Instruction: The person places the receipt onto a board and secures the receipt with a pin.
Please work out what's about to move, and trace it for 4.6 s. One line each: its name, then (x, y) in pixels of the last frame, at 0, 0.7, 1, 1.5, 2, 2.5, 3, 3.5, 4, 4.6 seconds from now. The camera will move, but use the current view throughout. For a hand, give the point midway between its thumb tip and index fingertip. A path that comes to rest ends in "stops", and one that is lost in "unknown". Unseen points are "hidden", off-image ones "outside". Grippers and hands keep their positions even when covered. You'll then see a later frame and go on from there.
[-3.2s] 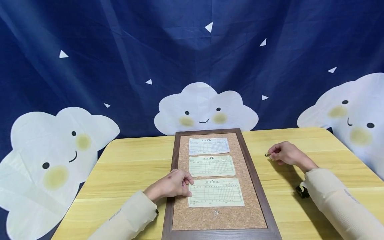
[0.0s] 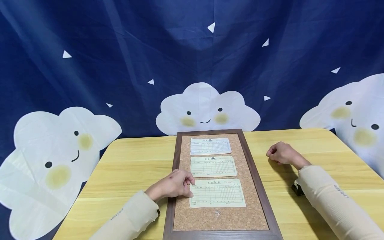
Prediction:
small metal push pin: hidden hidden (267, 157) (265, 155) (263, 154) (261, 153) (258, 155) (253, 155) (247, 155) (243, 156)
right hand: (270, 158) (270, 158) (269, 158) (266, 156) (264, 153) (261, 152) (259, 153) (253, 154) (249, 155) (243, 156)

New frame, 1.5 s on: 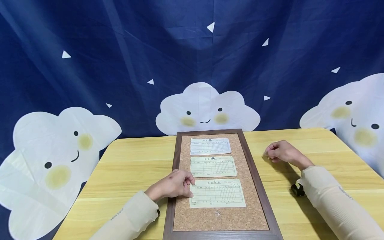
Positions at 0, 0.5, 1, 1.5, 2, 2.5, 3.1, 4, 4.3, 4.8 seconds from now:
small metal push pin: (265, 155) (263, 154) (262, 153) (258, 155) (253, 155) (247, 155) (243, 156) (232, 159) (230, 159) (226, 161)
right hand: (266, 155) (264, 153) (261, 152) (259, 153) (253, 154) (249, 155) (243, 156) (233, 159) (230, 161) (227, 163)

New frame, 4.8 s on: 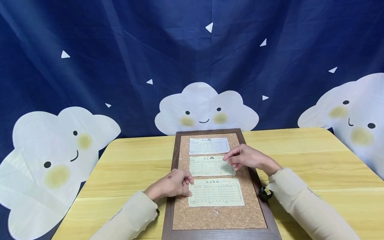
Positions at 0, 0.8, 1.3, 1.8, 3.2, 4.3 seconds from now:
small metal push pin: (225, 161) (218, 166) (216, 170) (214, 174) (212, 180) (212, 181)
right hand: (226, 162) (220, 167) (217, 170) (216, 175) (212, 181) (211, 182)

